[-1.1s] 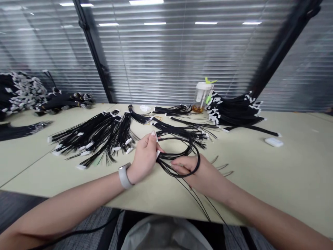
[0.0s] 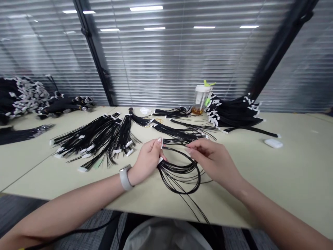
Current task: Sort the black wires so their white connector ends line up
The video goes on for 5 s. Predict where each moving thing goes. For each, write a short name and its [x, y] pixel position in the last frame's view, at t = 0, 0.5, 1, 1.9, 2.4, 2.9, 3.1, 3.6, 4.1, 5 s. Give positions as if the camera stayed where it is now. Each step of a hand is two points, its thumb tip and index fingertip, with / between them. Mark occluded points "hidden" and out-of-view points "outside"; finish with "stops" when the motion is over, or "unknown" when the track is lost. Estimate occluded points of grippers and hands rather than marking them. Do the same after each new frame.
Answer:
looped black wire harness with white connectors: [180, 166] [181, 172] [181, 177] [181, 178] [183, 181] [182, 178] [182, 179] [182, 179] [182, 179] [181, 183]
left hand: [162, 139]/[164, 155] [166, 142]/[167, 159] [169, 147]/[168, 164] [171, 149]/[169, 165] [172, 151]/[170, 167] [170, 148]/[169, 166] [171, 148]/[169, 165] [171, 150]/[170, 166] [171, 151]/[169, 167] [172, 154]/[168, 167]
right hand: [189, 149]/[187, 151] [185, 152]/[185, 159] [183, 157]/[179, 160] [181, 159]/[179, 163] [183, 160]/[179, 165] [182, 157]/[180, 163] [182, 159]/[179, 164] [182, 161]/[182, 165] [186, 161]/[178, 162] [181, 163]/[181, 166]

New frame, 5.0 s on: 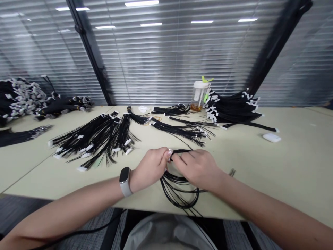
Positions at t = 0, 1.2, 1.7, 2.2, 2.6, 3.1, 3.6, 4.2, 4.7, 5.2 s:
looped black wire harness with white connectors: [180, 178] [177, 156] [178, 157] [182, 169] [182, 172] [183, 175] [181, 167] [176, 156] stops
left hand: [171, 151]/[167, 164] [158, 133]/[161, 150] [158, 134]/[161, 151] [165, 142]/[166, 159] [168, 146]/[167, 163] [170, 149]/[168, 165] [163, 139]/[165, 156] [155, 131]/[160, 148] stops
right hand: [180, 159]/[180, 162] [174, 166]/[182, 175] [206, 139]/[203, 138] [189, 148]/[189, 130] [182, 152]/[182, 161] [181, 154]/[183, 163] [187, 150]/[188, 150] [176, 168]/[189, 178] [183, 165]/[184, 172] [174, 168]/[182, 177]

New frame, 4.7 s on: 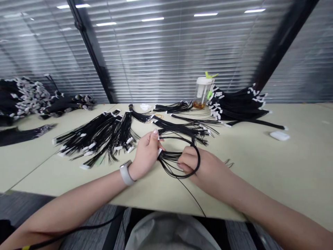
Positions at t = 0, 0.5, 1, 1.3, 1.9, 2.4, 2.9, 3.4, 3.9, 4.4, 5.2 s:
looped black wire harness with white connectors: [178, 155] [180, 155] [181, 157] [182, 157] [182, 158] [177, 155] [182, 170] [181, 171] [180, 177] [177, 155] [180, 161]
left hand: [158, 130]/[163, 147] [156, 131]/[163, 147] [159, 131]/[164, 149] [157, 132]/[164, 150] [159, 132]/[164, 151] [156, 130]/[161, 146] [167, 138]/[168, 156] [168, 139]/[167, 157] [173, 145]/[171, 165] [157, 131]/[161, 147] [161, 133]/[164, 149]
right hand: [186, 164]/[187, 172] [177, 167]/[185, 177] [177, 166]/[183, 175] [176, 168]/[189, 176] [175, 165]/[182, 176] [223, 130]/[216, 125] [189, 151]/[188, 157] [189, 152]/[186, 156] [183, 157]/[185, 164] [184, 161]/[203, 172] [240, 121]/[244, 103]

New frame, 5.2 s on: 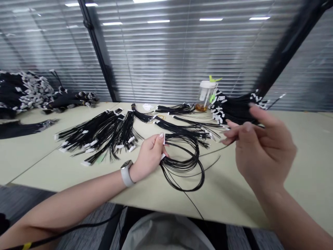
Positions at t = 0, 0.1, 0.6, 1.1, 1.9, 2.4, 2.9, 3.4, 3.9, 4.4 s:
looped black wire harness with white connectors: [182, 162] [183, 164] [183, 170] [184, 173] [184, 176] [176, 150] [174, 148] [182, 171] [183, 178] [182, 181]
left hand: [164, 134]/[166, 150] [165, 135]/[167, 152] [170, 141]/[169, 159] [172, 145]/[171, 163] [173, 146]/[171, 165] [154, 128]/[161, 144] [153, 127]/[160, 143] [168, 140]/[169, 161] [174, 147]/[171, 166] [175, 149]/[172, 165]
right hand: [245, 126]/[249, 108] [220, 135]/[232, 110] [189, 153]/[191, 162] [189, 156]/[188, 166] [186, 156]/[186, 163] [194, 163]/[201, 169] [230, 131]/[220, 119] [192, 154]/[194, 157] [189, 159]/[190, 165] [188, 160]/[191, 168]

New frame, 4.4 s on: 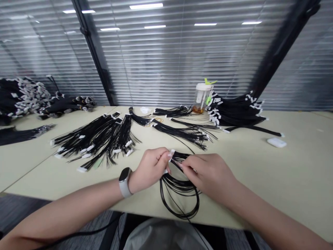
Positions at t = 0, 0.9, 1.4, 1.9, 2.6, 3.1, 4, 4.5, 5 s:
looped black wire harness with white connectors: [180, 184] [180, 184] [180, 185] [180, 189] [179, 171] [168, 147] [179, 170] [180, 172] [180, 173]
left hand: [172, 152]/[169, 168] [173, 151]/[169, 170] [172, 153]/[170, 171] [175, 155]/[172, 172] [163, 139]/[164, 159] [147, 129]/[154, 142] [166, 144]/[166, 161] [167, 146]/[167, 163] [168, 146]/[167, 164]
right hand: [185, 163]/[188, 171] [188, 165]/[193, 175] [186, 166]/[191, 176] [182, 166]/[188, 174] [198, 154]/[199, 157] [202, 148]/[197, 142] [185, 152]/[184, 159] [186, 156]/[182, 162] [183, 156]/[184, 164]

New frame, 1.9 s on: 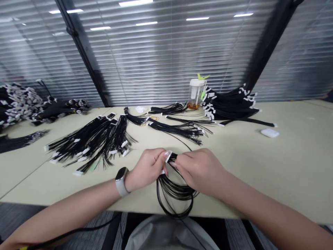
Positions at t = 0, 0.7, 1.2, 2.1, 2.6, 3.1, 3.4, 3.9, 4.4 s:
looped black wire harness with white connectors: [175, 185] [174, 167] [163, 144] [175, 166] [176, 168] [176, 169] stops
left hand: [170, 152]/[167, 169] [158, 137]/[159, 157] [142, 128]/[149, 140] [160, 142]/[161, 158] stops
right hand: [176, 162]/[183, 170] [192, 150]/[193, 152] [196, 143]/[192, 137] [179, 148]/[179, 155] [180, 153]/[177, 159] [178, 152]/[179, 160] [178, 153]/[179, 157] [177, 151]/[181, 158] [173, 156]/[174, 154]

